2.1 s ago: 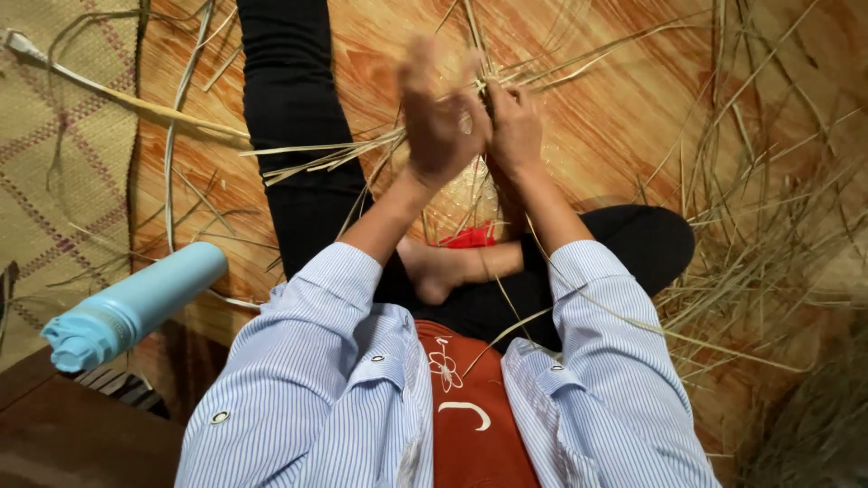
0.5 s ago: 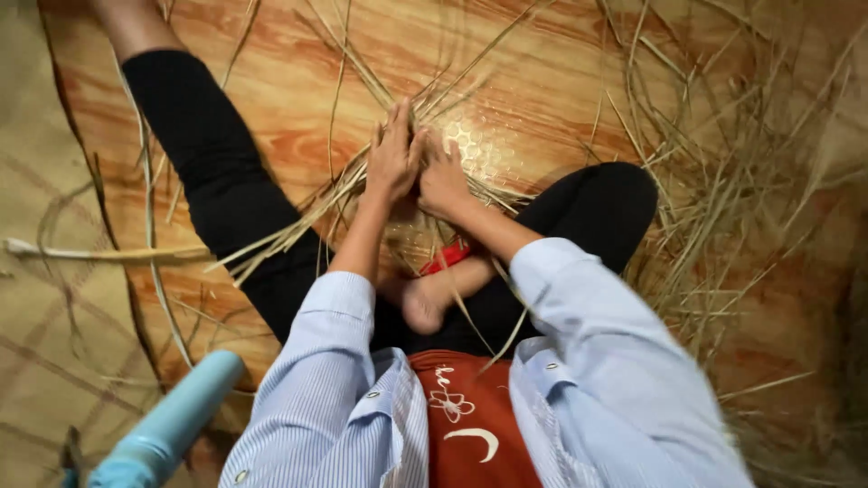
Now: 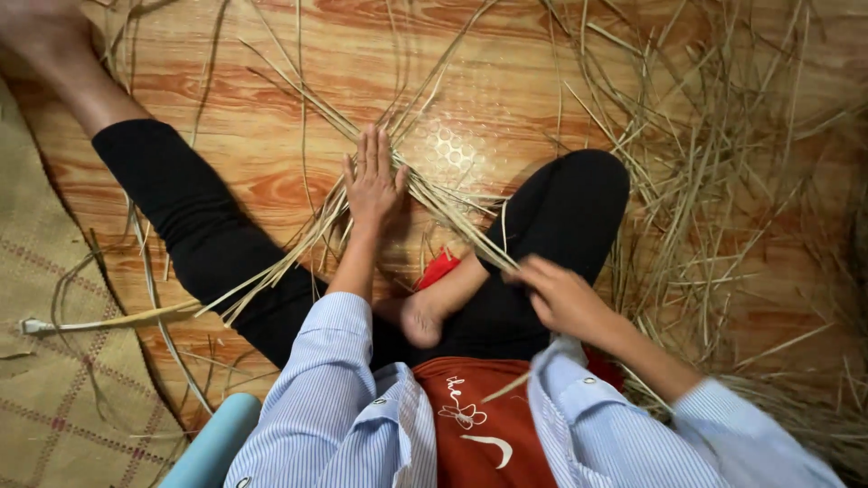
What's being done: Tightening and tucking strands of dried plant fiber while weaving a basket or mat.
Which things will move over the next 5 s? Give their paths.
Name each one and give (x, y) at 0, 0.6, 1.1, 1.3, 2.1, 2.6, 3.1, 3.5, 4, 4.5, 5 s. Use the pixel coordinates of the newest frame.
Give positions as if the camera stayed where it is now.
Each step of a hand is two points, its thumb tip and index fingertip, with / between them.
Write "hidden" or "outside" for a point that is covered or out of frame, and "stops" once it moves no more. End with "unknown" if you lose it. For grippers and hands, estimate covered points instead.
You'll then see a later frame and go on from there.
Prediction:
woven dried fiber piece: (382, 160) (370, 168) (369, 160) (368, 164) (367, 163) (374, 160) (382, 165) (361, 141) stops
long single fiber strand: hidden hidden hidden hidden hidden hidden (801, 27) (557, 83) (643, 2) (503, 45) (285, 120)
left hand: (406, 166)/(382, 131) (398, 171)/(382, 137) (398, 164)/(379, 128) (395, 159)/(376, 126) (399, 168)/(381, 135) (405, 171)/(391, 139) (384, 160)/(377, 133) (555, 130)/(570, 98) (426, 117)/(437, 129) (186, 208)/(181, 199) (273, 127)/(279, 149)
right hand: (535, 297)/(506, 282) (613, 100)/(624, 96) (599, 9)/(594, 1) (635, 51)/(640, 43) (814, 63)/(806, 67) unknown

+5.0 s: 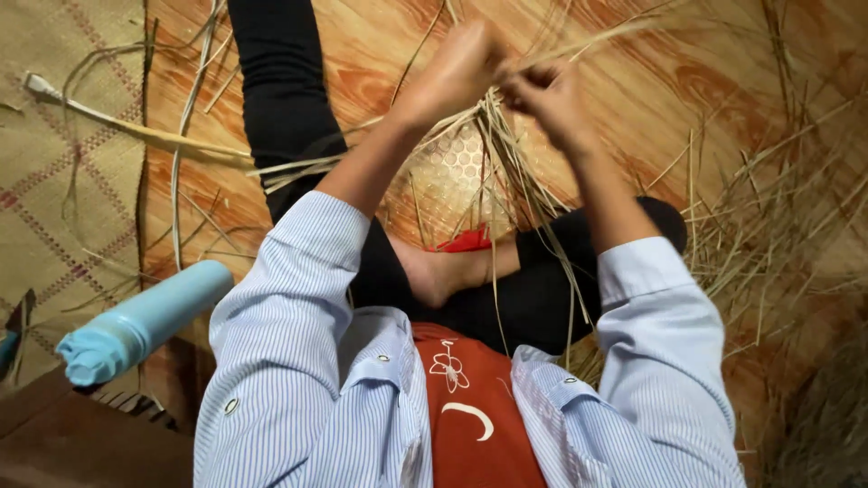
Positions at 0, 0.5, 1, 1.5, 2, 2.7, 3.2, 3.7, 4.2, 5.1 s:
long single fiber strand: (522, 64) (481, 82) (482, 76) (482, 76) (484, 81) (486, 83) (488, 80) hidden hidden hidden
left hand: (505, 62)/(498, 84) (465, 67)/(473, 69) (461, 77)/(480, 72) (466, 82)/(477, 81) (471, 82)/(477, 87) (468, 86)/(483, 78) (466, 82)/(479, 79) (465, 80)/(480, 78) (469, 74)/(484, 68) (474, 82)/(486, 73)
right hand: (505, 75)/(505, 85) (494, 95)/(491, 88) (497, 79)/(491, 72) (492, 82)/(488, 71) (497, 86)/(489, 73) (491, 90)/(493, 79) (539, 49)/(531, 65) (493, 73)/(484, 69) (500, 87)/(488, 66) (499, 67)/(490, 63)

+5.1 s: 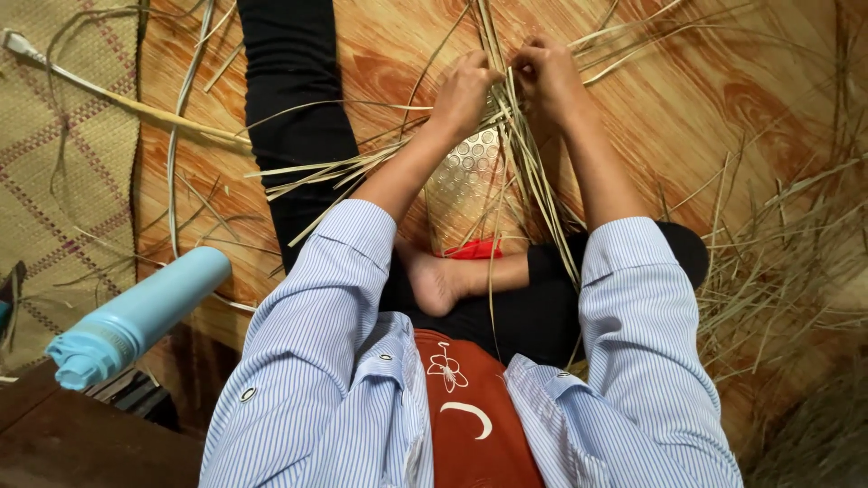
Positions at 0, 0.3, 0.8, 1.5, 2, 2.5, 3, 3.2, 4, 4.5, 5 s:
right hand: (518, 72)/(510, 67) (522, 70)/(511, 64) (520, 87)/(508, 70) (498, 25)/(502, 5) (505, 57)/(504, 54) (511, 87)/(507, 84) (513, 96)/(507, 93) (514, 94)/(507, 86) (507, 92)/(508, 87) (513, 100)/(504, 84) (514, 110)/(511, 89)

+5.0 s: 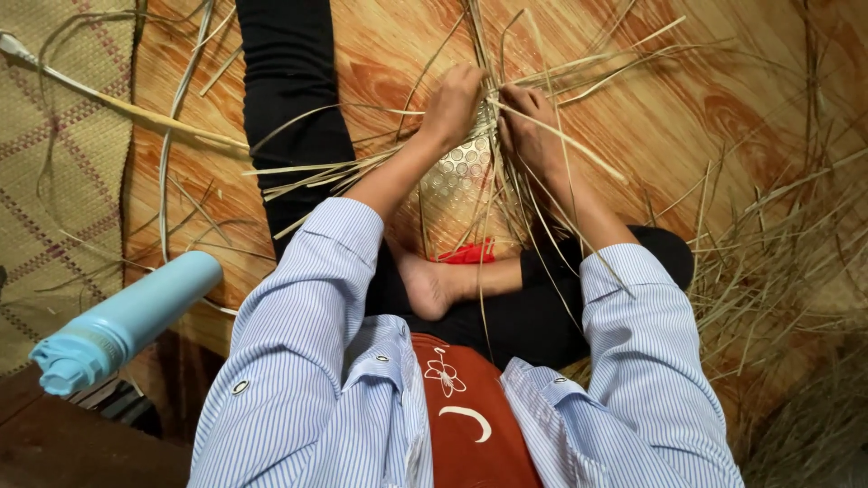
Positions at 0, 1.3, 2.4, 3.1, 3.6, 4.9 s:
left hand: (477, 83)/(487, 78) (456, 42)/(458, 36) (489, 85)/(488, 85) (479, 87)/(481, 96) (493, 113)/(494, 111) (468, 89)/(471, 89)
right hand: (501, 112)/(499, 91) (495, 121)/(494, 105) (509, 111)/(490, 92) (493, 103)/(493, 89) (499, 101)/(491, 96) (486, 95)/(485, 92)

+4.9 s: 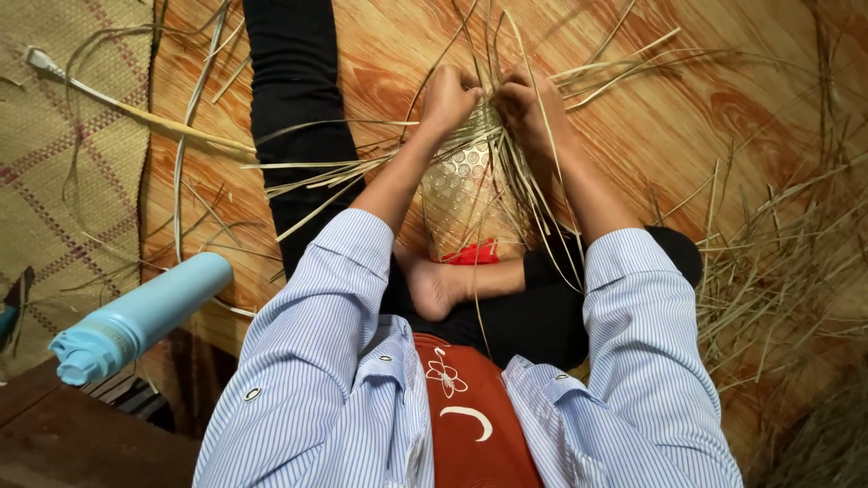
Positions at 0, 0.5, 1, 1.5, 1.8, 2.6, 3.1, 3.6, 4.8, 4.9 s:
woven dried fiber piece: (487, 113) (489, 116) (489, 118) (494, 120) (488, 115) (487, 119) (494, 118) (495, 126) (508, 123) (508, 124)
left hand: (477, 94)/(480, 94) (470, 93)/(477, 98) (485, 96)/(484, 102) (487, 109)/(481, 110) (486, 100)/(492, 97) (477, 92)/(485, 83) (501, 104)/(507, 102) (524, 64)/(526, 52) (499, 115)/(509, 104) (497, 111)/(512, 104)
right hand: (494, 99)/(493, 96) (493, 99)/(492, 98) (494, 96)/(495, 95) (497, 99)/(495, 95) (492, 103)/(490, 97) (507, 114)/(489, 99) (496, 122)/(493, 119) (489, 131)/(494, 123) (502, 132)/(520, 115) (496, 135)/(521, 123)

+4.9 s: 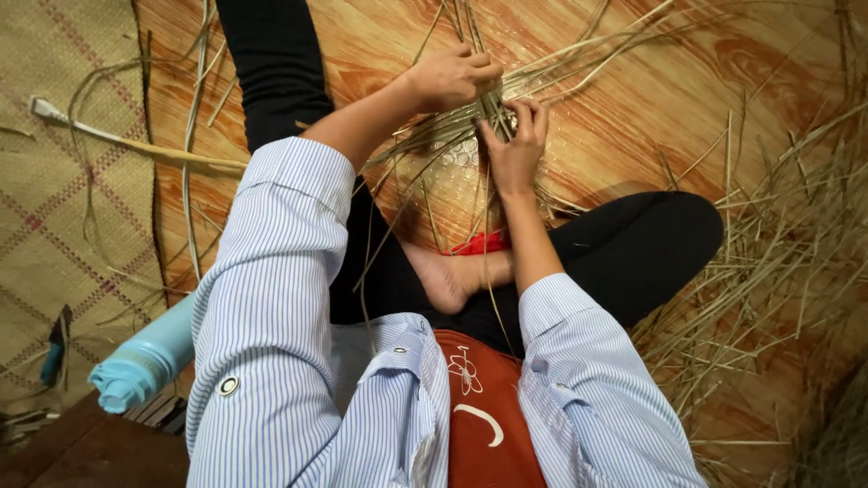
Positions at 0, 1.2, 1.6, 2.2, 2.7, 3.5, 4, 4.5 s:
woven dried fiber piece: (491, 106) (511, 105) (512, 95) (522, 95) (530, 100) stops
left hand: (478, 93)/(495, 83) (486, 121)/(485, 111) (487, 115)/(497, 82) (492, 117)/(497, 102) (498, 111)/(503, 104) (495, 121)/(509, 110) (504, 103)/(516, 87) (502, 97)/(511, 87)
right hand: (479, 120)/(503, 104) (573, 171)/(576, 154) (679, 158)/(734, 100) (543, 87)/(543, 88) (549, 105)/(550, 103) (555, 109)/(550, 109) (538, 94)/(556, 109) (545, 102)/(550, 79)

